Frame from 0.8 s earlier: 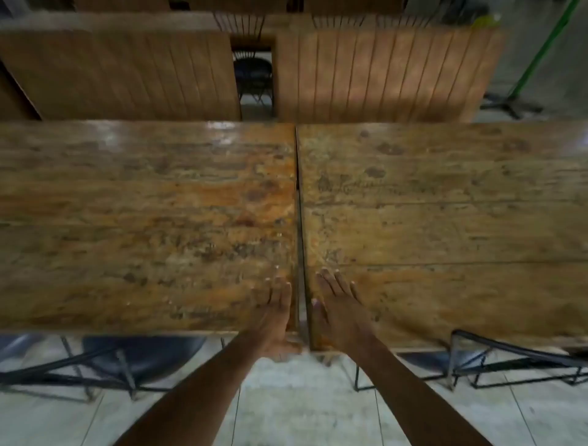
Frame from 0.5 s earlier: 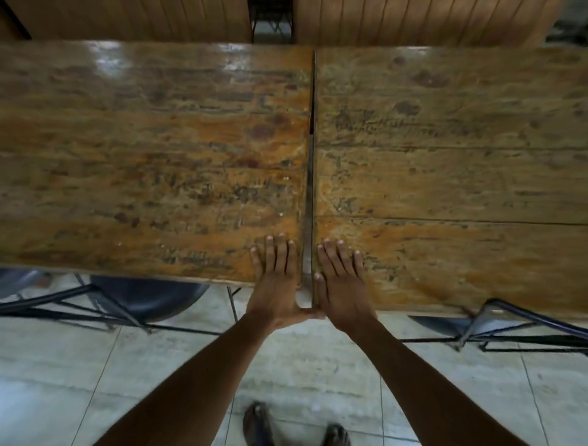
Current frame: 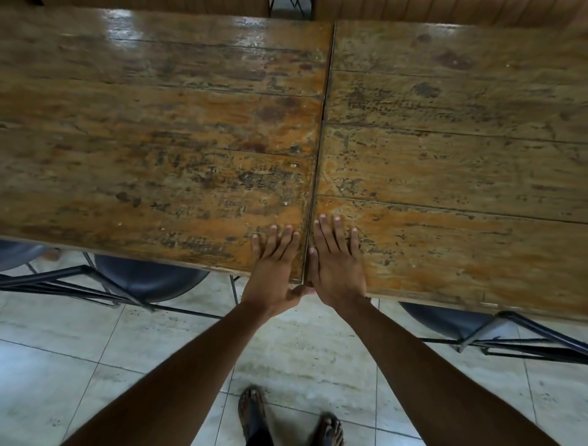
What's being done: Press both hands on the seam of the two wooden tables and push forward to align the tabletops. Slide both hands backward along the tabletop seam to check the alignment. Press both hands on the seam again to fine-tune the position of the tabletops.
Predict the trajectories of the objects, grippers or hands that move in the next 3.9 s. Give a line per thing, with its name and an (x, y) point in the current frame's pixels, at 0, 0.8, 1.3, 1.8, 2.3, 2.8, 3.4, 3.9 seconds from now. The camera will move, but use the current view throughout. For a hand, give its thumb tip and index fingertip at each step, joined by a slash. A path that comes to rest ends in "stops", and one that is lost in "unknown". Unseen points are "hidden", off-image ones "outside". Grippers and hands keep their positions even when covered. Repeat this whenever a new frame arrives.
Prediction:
worn yellowish-brown wooden table: (459, 161) (485, 174) (485, 174) hidden hidden hidden hidden hidden
left hand: (324, 285)/(296, 233) (273, 268)/(254, 204) outside outside outside outside outside outside
right hand: (315, 248)/(321, 222) (255, 252)/(264, 203) outside outside outside outside outside outside

